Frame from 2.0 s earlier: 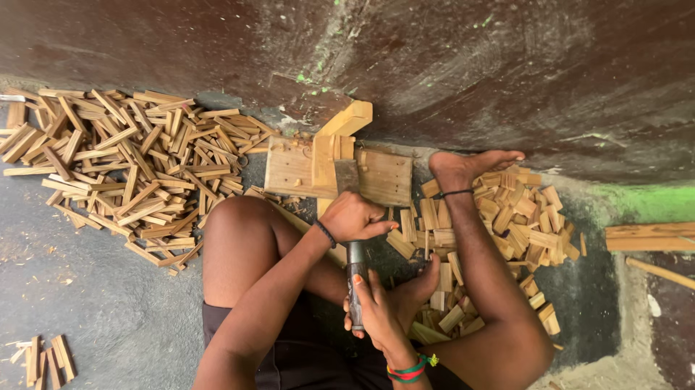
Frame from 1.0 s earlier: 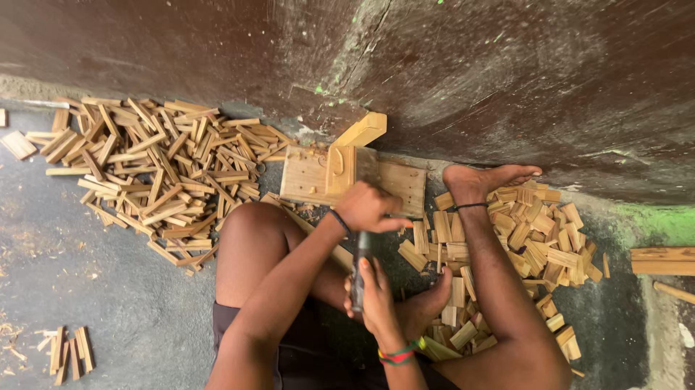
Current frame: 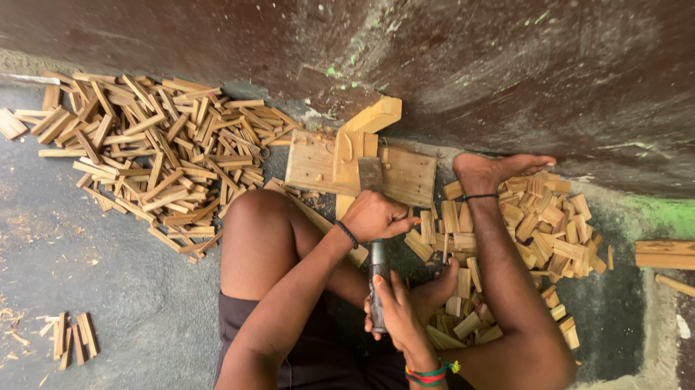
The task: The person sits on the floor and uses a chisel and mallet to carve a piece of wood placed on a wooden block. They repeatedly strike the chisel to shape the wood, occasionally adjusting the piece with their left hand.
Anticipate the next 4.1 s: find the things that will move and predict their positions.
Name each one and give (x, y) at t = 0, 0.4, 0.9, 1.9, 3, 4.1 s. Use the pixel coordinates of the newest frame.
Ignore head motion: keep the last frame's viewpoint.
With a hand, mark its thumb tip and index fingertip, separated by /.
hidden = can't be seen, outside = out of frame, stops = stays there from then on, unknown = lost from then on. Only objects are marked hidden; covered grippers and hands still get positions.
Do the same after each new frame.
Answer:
wide chisel with teal blade and dark handle: (377, 244) (373, 237) (363, 215) (398, 246) (398, 247) (382, 264)
left hand: (415, 224)/(389, 224) (412, 217)/(389, 217) (407, 199)/(383, 195) (362, 177)/(356, 150) (360, 178)/(352, 157) (423, 255)/(398, 243)
right hand: (376, 277)/(373, 283) (370, 270)/(367, 273) (358, 241)/(354, 247) (387, 278)/(385, 281) (386, 278)/(384, 279) (388, 309)/(397, 283)

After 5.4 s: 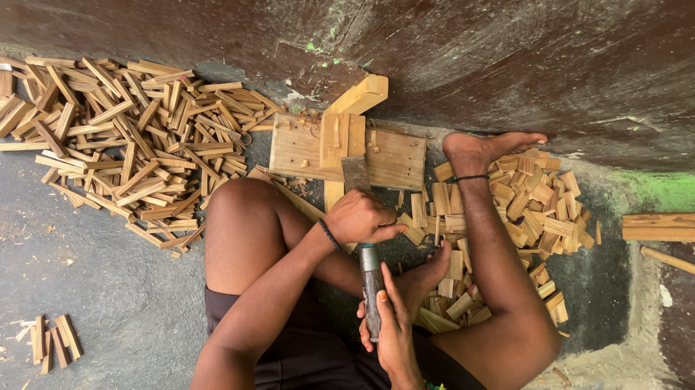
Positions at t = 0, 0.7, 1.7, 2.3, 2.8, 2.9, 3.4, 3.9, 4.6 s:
wide chisel with teal blade and dark handle: (367, 247) (359, 247) (359, 244) (358, 234) (355, 204) (349, 204) (377, 225) (375, 251) (371, 249)
left hand: (404, 230)/(378, 226) (395, 225)/(368, 223) (394, 220)/(368, 220) (393, 215)/(366, 212) (392, 189)/(368, 185) (389, 185)/(371, 181) (419, 218)/(400, 206) (411, 233)/(398, 230) (406, 228)/(395, 224)
right hand: (384, 292)/(385, 266) (365, 293)/(371, 266) (363, 291)/(373, 261) (361, 283)/(372, 256) (347, 246)/(362, 221) (345, 246)/(361, 219) (383, 266)/(387, 239) (384, 292)/(390, 262) (382, 290)/(386, 260)

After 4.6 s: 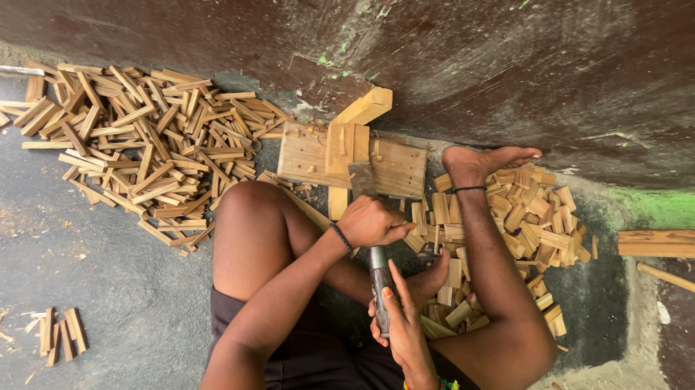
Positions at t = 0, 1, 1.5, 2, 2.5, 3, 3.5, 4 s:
wide chisel with teal blade and dark handle: (376, 249) (368, 229) (362, 205) (369, 213) (361, 223) (355, 206) (355, 203) (393, 222)
left hand: (411, 229)/(400, 226) (403, 214)/(382, 214) (399, 191)/(380, 188) (409, 200)/(396, 193) (396, 202)/(377, 202) (394, 184)/(378, 185) (374, 177)/(360, 174) (356, 169)/(351, 143)
right hand: (386, 289)/(391, 262) (369, 274)/(379, 249) (356, 245)/(374, 221) (373, 252)/(378, 228) (363, 261)/(372, 238) (348, 244)/(361, 223) (363, 236)/(360, 218) (391, 257)/(395, 239)

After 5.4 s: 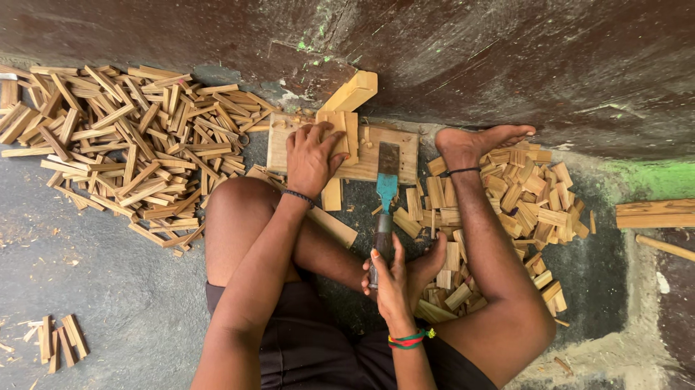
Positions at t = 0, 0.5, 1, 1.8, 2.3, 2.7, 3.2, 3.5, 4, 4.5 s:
wide chisel with teal blade and dark handle: (384, 216) (386, 214) (388, 215) (390, 224) (396, 236) (376, 238) (371, 233) (363, 235) (356, 229) (354, 224)
left hand: (347, 156)/(342, 131) (347, 154)/(338, 124) (343, 170)/(334, 119) (346, 156)/(331, 119) (384, 180)/(365, 142) (411, 223)/(387, 217) (403, 210)/(381, 211) (397, 212)/(382, 210) (395, 214)/(368, 205) (393, 211)/(363, 202)
right hand: (375, 251)/(388, 232) (374, 252)/(389, 233) (376, 254)/(391, 234) (383, 264)/(398, 243) (397, 278)/(404, 255) (393, 280)/(389, 258) (388, 274)/(386, 253) (370, 278)/(373, 254) (355, 271)/(365, 245) (354, 264)/(362, 238)

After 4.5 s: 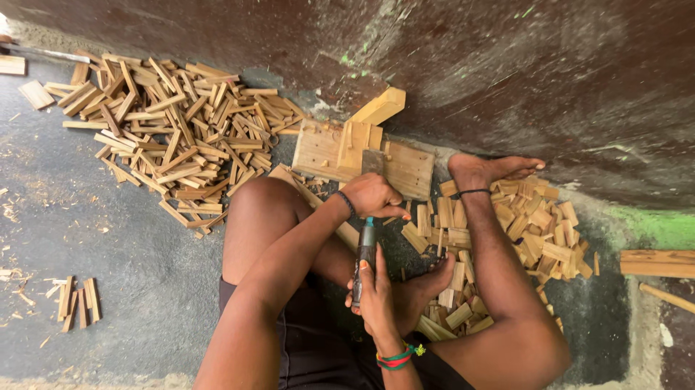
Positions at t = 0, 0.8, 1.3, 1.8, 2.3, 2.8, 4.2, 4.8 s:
wide chisel with teal blade and dark handle: (368, 226) (365, 224) (370, 233) (365, 204) (381, 231) (374, 229) (387, 240) (383, 238)
left hand: (406, 218)/(379, 207) (404, 219)/(378, 211) (404, 225)/(381, 216) (403, 193)/(389, 186) (416, 221)/(399, 216) (409, 213)/(386, 212) (424, 225)/(407, 223) (418, 219)/(398, 219)
right hand: (364, 264)/(373, 242) (360, 263)/(368, 243) (366, 271)/(372, 251) (362, 240)/(369, 223) (384, 269)/(389, 249) (377, 266)/(383, 250) (393, 277)/(393, 259) (388, 277)/(391, 259)

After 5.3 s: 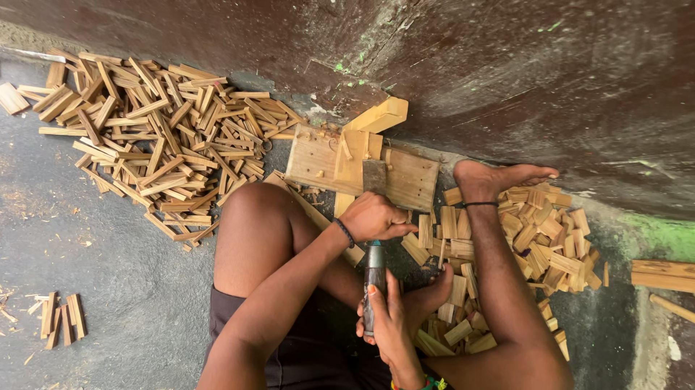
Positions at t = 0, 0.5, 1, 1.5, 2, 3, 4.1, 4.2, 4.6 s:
wide chisel with teal blade and dark handle: (375, 246) (376, 228) (370, 217) (373, 234) (372, 227) (390, 222) (390, 255) (385, 254) (377, 256)
left hand: (413, 229)/(391, 226) (414, 218)/(390, 210) (413, 207)/(394, 198) (414, 224)/(388, 219) (412, 210)/(391, 208) (365, 193)/(363, 175) (402, 224)/(394, 195) (412, 243)/(400, 221) (413, 239)/(395, 231)
right hand: (372, 286)/(375, 267) (367, 265)/(367, 252) (365, 254)/(365, 239) (370, 275)/(372, 259) (365, 268)/(368, 256) (382, 260)/(379, 256) (389, 298)/(388, 282) (388, 296)/(384, 280) (386, 296)/(376, 281)

